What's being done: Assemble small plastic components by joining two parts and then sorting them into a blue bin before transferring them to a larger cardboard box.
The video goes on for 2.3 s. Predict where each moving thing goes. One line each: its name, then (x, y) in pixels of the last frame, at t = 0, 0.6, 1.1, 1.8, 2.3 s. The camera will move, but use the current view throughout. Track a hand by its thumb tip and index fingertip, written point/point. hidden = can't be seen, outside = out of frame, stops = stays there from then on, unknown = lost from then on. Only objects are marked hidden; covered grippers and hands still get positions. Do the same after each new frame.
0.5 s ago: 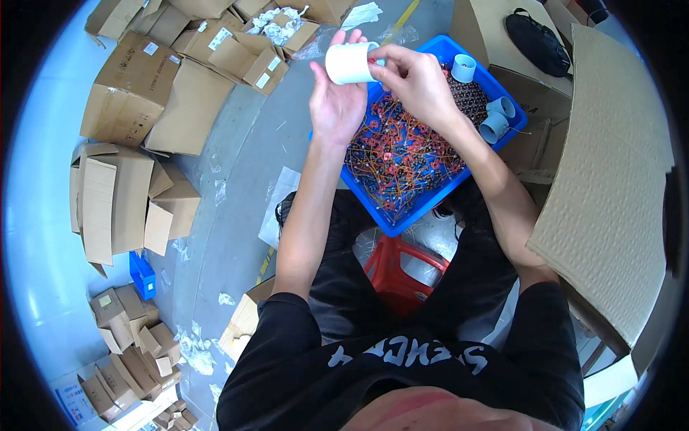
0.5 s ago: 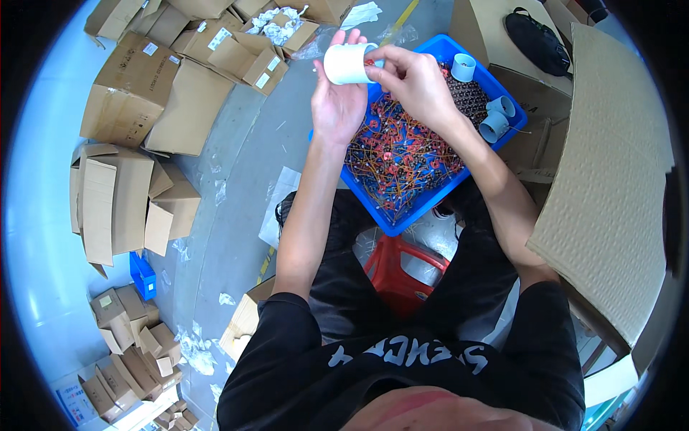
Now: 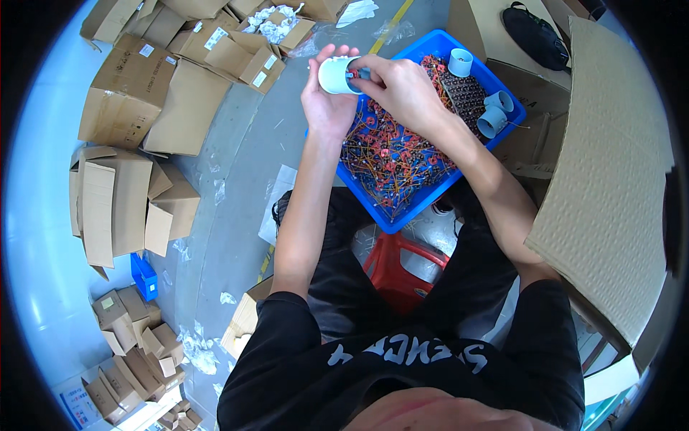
left hand: (309, 61)/(332, 45) (313, 63)/(339, 48) (320, 64)/(346, 49) (321, 62)/(347, 49) (327, 59)/(358, 52)
right hand: (359, 84)/(358, 70) (363, 64)/(367, 77) (370, 64)/(369, 58) (367, 78)/(364, 62) (374, 80)/(363, 67)

